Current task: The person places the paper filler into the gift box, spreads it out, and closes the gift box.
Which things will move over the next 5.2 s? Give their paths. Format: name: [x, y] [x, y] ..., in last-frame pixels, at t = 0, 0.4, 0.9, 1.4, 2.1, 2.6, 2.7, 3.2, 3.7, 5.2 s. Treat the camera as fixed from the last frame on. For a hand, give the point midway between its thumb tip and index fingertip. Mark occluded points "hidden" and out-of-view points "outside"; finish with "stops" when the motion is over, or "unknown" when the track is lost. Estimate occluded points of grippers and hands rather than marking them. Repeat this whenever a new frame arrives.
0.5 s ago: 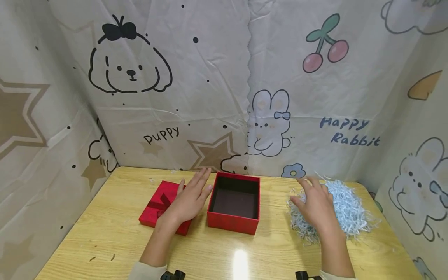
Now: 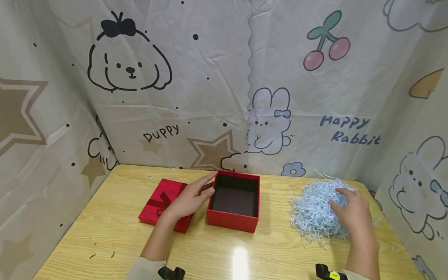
light blue shredded paper filler: [323, 210] [325, 209] [324, 207] [319, 203] [321, 203] [318, 203] [317, 203] [318, 198] [321, 188] [239, 199]
right hand: [331, 193] [336, 194] [345, 184] [338, 178] [336, 176] [333, 174] [332, 175] [336, 164] [348, 142] [242, 174]

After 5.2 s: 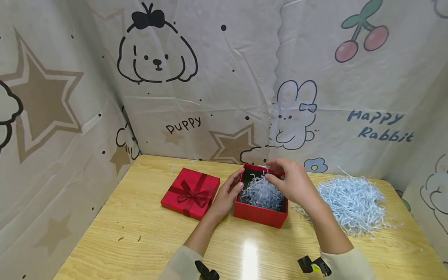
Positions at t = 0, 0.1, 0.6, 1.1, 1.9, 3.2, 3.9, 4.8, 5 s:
light blue shredded paper filler: [262, 193] [344, 205] [344, 205] [344, 205] [337, 206] [346, 195] [293, 170] [262, 192] [343, 207]
right hand: [266, 169] [266, 173] [314, 178] [334, 191] [352, 185] [361, 166] [299, 154] [263, 175] [266, 174]

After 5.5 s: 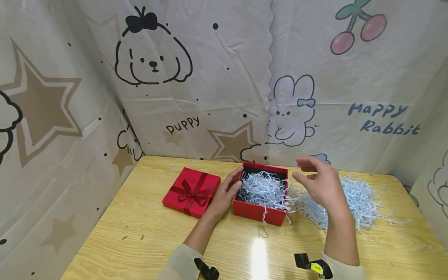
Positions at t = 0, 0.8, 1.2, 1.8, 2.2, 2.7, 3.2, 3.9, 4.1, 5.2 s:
light blue shredded paper filler: [346, 202] [346, 202] [346, 202] [340, 204] [350, 198] [362, 187] [363, 182] [323, 156] [305, 152] [259, 185]
right hand: [293, 167] [363, 181] [351, 184] [363, 182] [373, 175] [384, 169] [386, 162] [341, 137] [319, 134] [264, 166]

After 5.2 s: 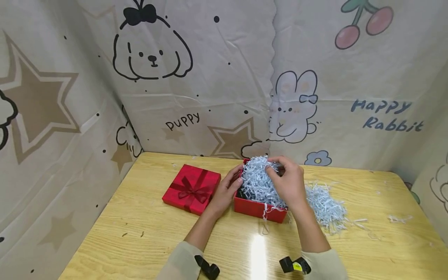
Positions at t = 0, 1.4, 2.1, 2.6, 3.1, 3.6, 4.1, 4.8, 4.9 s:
light blue shredded paper filler: [261, 183] [258, 188] [266, 190] [266, 190] [321, 200] [329, 188] [309, 176] [268, 177] [265, 181]
right hand: [265, 163] [257, 178] [326, 175] [308, 191] [316, 186] [327, 171] [310, 158] [273, 154] [268, 157]

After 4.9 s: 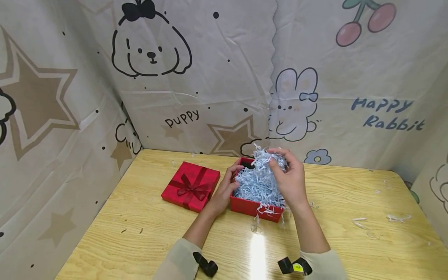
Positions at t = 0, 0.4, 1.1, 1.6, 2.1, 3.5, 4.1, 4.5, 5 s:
light blue shredded paper filler: [263, 179] [252, 185] [257, 185] [253, 186] [252, 186] [262, 185] [263, 185] [258, 182] [252, 183]
right hand: [267, 155] [249, 170] [256, 166] [242, 184] [247, 180] [279, 188] [283, 186] [269, 172] [256, 180]

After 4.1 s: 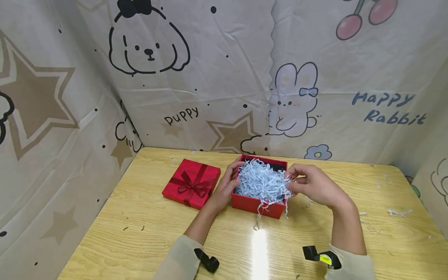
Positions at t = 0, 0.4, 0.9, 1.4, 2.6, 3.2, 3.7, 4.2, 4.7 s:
light blue shredded paper filler: [262, 182] [258, 179] [252, 180] [253, 179] [257, 180] [260, 180] [258, 177] [259, 182] [257, 182]
right hand: [283, 182] [269, 169] [256, 177] [255, 179] [260, 176] [271, 161] [241, 186] [264, 167] [261, 169]

